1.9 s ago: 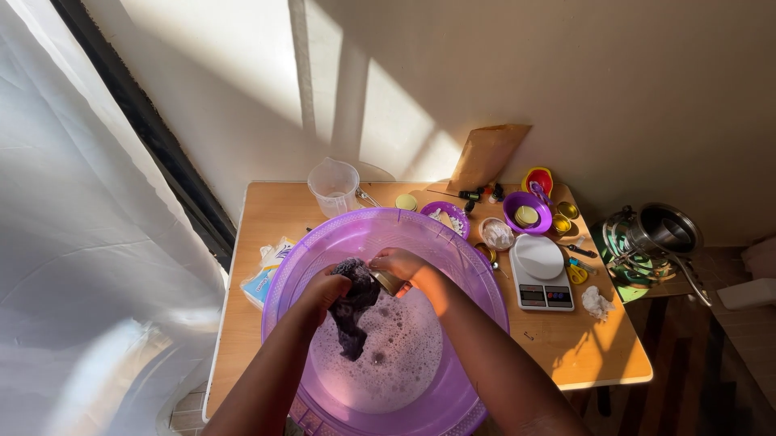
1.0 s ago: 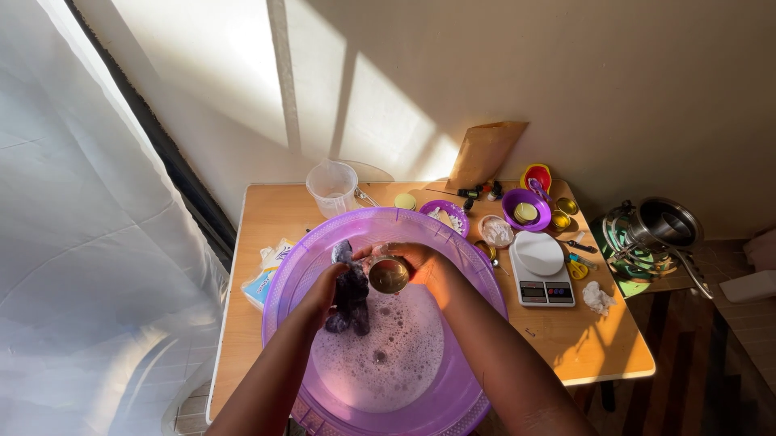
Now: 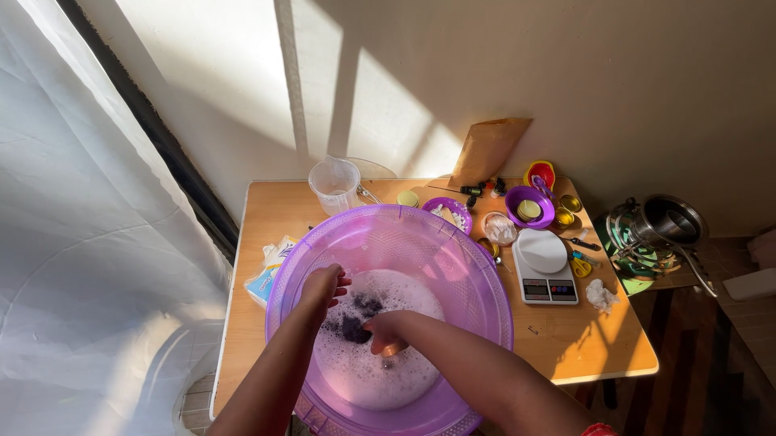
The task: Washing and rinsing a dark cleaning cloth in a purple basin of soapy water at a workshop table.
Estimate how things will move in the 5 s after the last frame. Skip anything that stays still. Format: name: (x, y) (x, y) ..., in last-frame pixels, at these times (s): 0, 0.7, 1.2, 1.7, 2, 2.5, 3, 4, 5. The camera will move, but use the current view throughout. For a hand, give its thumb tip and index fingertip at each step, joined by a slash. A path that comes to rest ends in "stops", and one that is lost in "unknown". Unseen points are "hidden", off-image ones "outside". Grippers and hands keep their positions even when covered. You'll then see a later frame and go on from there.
dark cleaning cloth: (356, 322) (356, 322) (346, 319) (355, 313) (352, 294) (356, 281) (344, 326) (353, 278) (350, 305)
small gold metal tin: (392, 346) (387, 348) (386, 289) (388, 287) (393, 301) (394, 281) (386, 334) (382, 292) (366, 267)
left hand: (342, 272)/(344, 274) (344, 272)/(345, 274) (347, 265)/(341, 283) (349, 284)/(350, 282) (347, 281)/(348, 275) (347, 272)/(343, 270) (350, 287)/(340, 297) (360, 269)/(357, 254) (367, 273)/(366, 272)
right hand: (372, 353)/(363, 327) (367, 346)/(369, 347) (368, 272)/(359, 277) (362, 271)/(360, 265) (366, 300)/(362, 287) (378, 268)/(377, 269) (364, 329)/(364, 328) (362, 276)/(352, 269) (357, 249)/(352, 250)

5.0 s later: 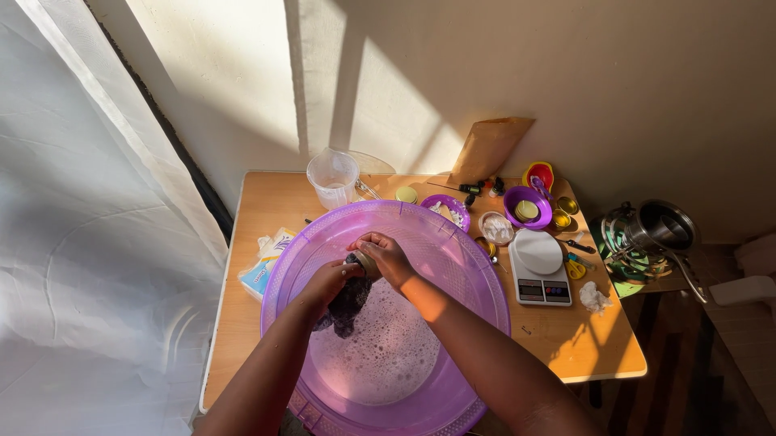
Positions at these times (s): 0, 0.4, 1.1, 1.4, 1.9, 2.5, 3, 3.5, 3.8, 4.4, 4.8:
dark cleaning cloth: (347, 300) (339, 285) (343, 285) (342, 292) (342, 314) (352, 290) (343, 283) (342, 289) (338, 290) (341, 287) (339, 295)
small gold metal tin: (365, 263) (357, 256) (351, 259) (358, 270) (348, 267) (362, 263) (370, 250) (393, 230) (367, 248) (364, 276) (366, 270)
left hand: (365, 269)/(364, 267) (347, 252)/(338, 257) (351, 264)/(350, 258) (350, 264)/(351, 258) (345, 262)/(344, 266) (358, 277)/(369, 267) (339, 248)/(335, 255) (337, 258)/(333, 268) (336, 247)/(335, 249) (352, 249)/(352, 252) (348, 250)/(350, 255)
right hand: (356, 244)/(351, 245) (348, 263)/(350, 243) (355, 249)/(346, 250) (351, 237)/(354, 244) (341, 272)/(341, 256) (366, 237)/(359, 247) (374, 228)/(368, 240) (409, 211)/(401, 224) (370, 221)/(361, 239) (374, 271)/(361, 265) (375, 259)/(360, 250)

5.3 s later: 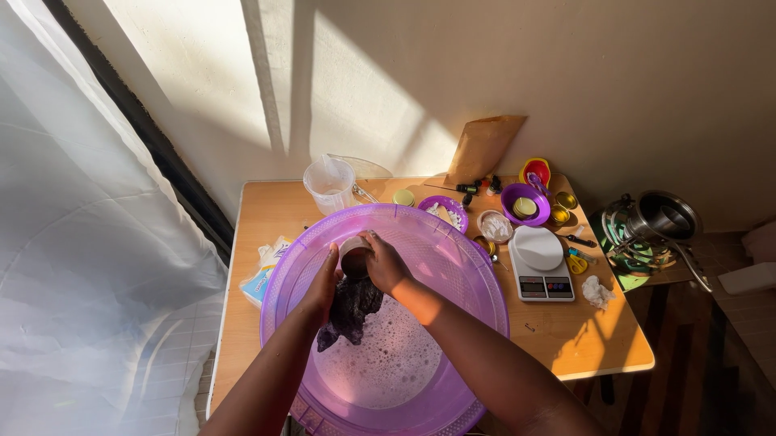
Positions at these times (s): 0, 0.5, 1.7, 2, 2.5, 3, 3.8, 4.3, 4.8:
dark cleaning cloth: (352, 306) (345, 304) (361, 293) (372, 289) (357, 286) (350, 280) (337, 324) stops
small gold metal tin: (354, 256) (341, 258) (337, 260) (342, 264) (318, 261) (308, 261) (323, 274) (334, 276) (377, 255)
left hand: (334, 239)/(341, 260) (345, 256)/(346, 264) (342, 286)/(345, 291) (344, 281)/(346, 289) (324, 276)/(327, 287) (314, 273)/(319, 285) (314, 287)/(318, 300) (332, 274)/(333, 286) (361, 256)/(374, 263)
right hand: (369, 253)/(357, 237) (342, 265)/(342, 246) (362, 248)/(364, 250) (372, 244)/(371, 251) (351, 242)/(359, 254) (338, 237)/(339, 245) (335, 291)/(327, 258) (338, 291)/(325, 253) (378, 287)/(370, 232)

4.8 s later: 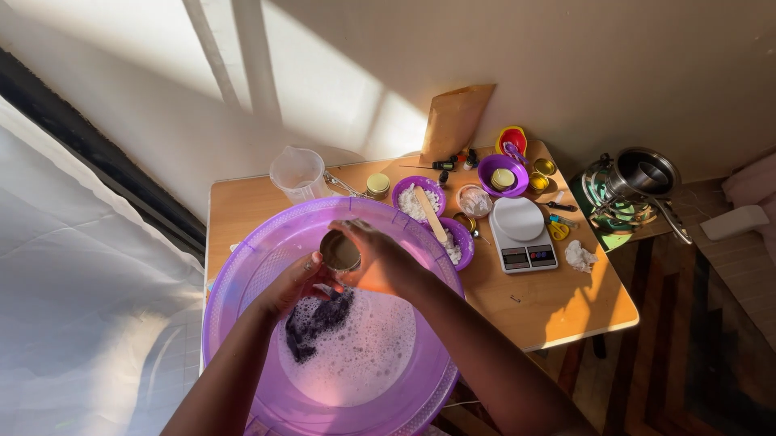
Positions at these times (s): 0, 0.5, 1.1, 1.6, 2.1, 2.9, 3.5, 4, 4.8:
dark cleaning cloth: (318, 325) (329, 316) (333, 324) (335, 330) (338, 318) (293, 273) (302, 277) (304, 278) (310, 266)
small gold metal tin: (341, 249) (471, 213) (489, 269) (487, 287) stops
left hand: (323, 253)/(342, 257) (339, 304)/(319, 290) (347, 323)/(329, 317) (358, 326)/(334, 314) (370, 326)/(333, 301) (293, 294)/(281, 290) (290, 297)/(290, 291) (299, 293)/(295, 293) (317, 270)/(307, 256)
right hand: (346, 282)/(331, 226) (451, 230)/(477, 193) (472, 278)/(499, 260) (473, 298)/(493, 276) (493, 273)/(516, 252) (339, 330)/(337, 320) (351, 355)/(354, 350) (360, 386)/(368, 372) (328, 223)/(311, 231)

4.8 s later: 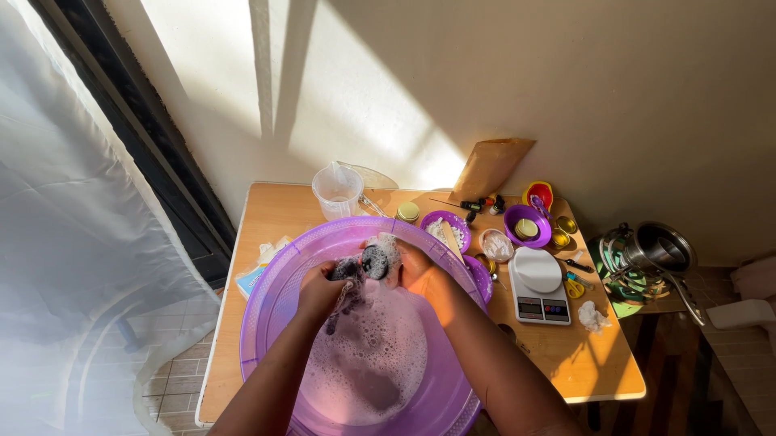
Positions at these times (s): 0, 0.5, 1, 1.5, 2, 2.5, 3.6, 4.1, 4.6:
dark cleaning cloth: (346, 281) (339, 279) (353, 308) (348, 316) (335, 316) (333, 309) (357, 313) (353, 305) (364, 321)
small black round container: (377, 260) (363, 259) (363, 263) (361, 261) (344, 275) (337, 292) (345, 273) (334, 269) (338, 282)
left hand: (352, 285)/(342, 270) (352, 284)/(344, 271) (347, 282)/(344, 258) (342, 258)/(351, 259) (331, 259)/(332, 260) (325, 256)/(329, 262) (342, 282)/(345, 273) (335, 280)/(334, 269) (332, 290)/(334, 278)
right hand: (377, 243)/(358, 247) (365, 267)/(367, 237) (365, 266)/(372, 248) (353, 272)/(357, 243) (336, 284)/(337, 259) (327, 307)/(324, 281) (350, 273)/(349, 241) (366, 264)/(356, 274) (377, 309)/(380, 303)

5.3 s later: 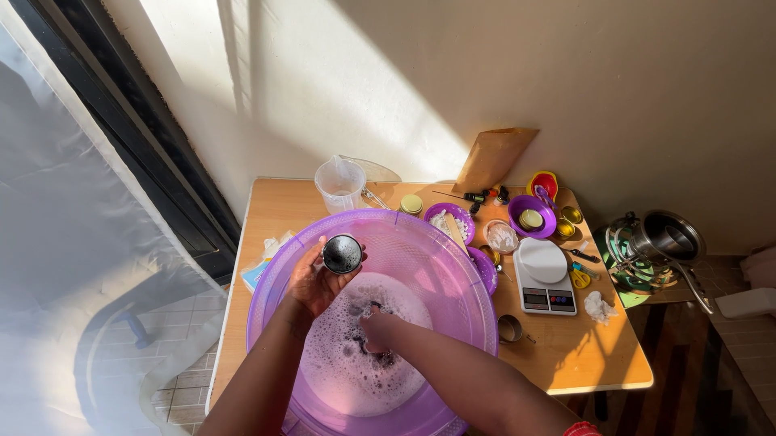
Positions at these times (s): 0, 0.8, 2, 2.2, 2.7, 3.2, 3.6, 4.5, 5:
dark cleaning cloth: (373, 333) (357, 335) (361, 308) (353, 306) (361, 313) (360, 311) (364, 302) (373, 300) (374, 316)
small black round container: (341, 254) (333, 262) (332, 275) (333, 273) (346, 273) (341, 266) (347, 269) (348, 282) (339, 271)
left hand: (325, 237)/(348, 237) (322, 238)/(340, 244) (327, 255)/(332, 274) (329, 253)/(331, 272) (341, 252)/(343, 259) (335, 249)/(337, 257) (350, 253)/(350, 254) (354, 269)/(350, 274) (338, 253)/(339, 267)
right hand: (367, 347)/(365, 323) (349, 314)/(347, 313) (346, 286)/(332, 287) (348, 287)/(338, 283) (353, 286)/(340, 289) (350, 278)/(341, 279) (354, 271)/(347, 267) (361, 263)/(353, 260) (354, 295)/(351, 291)

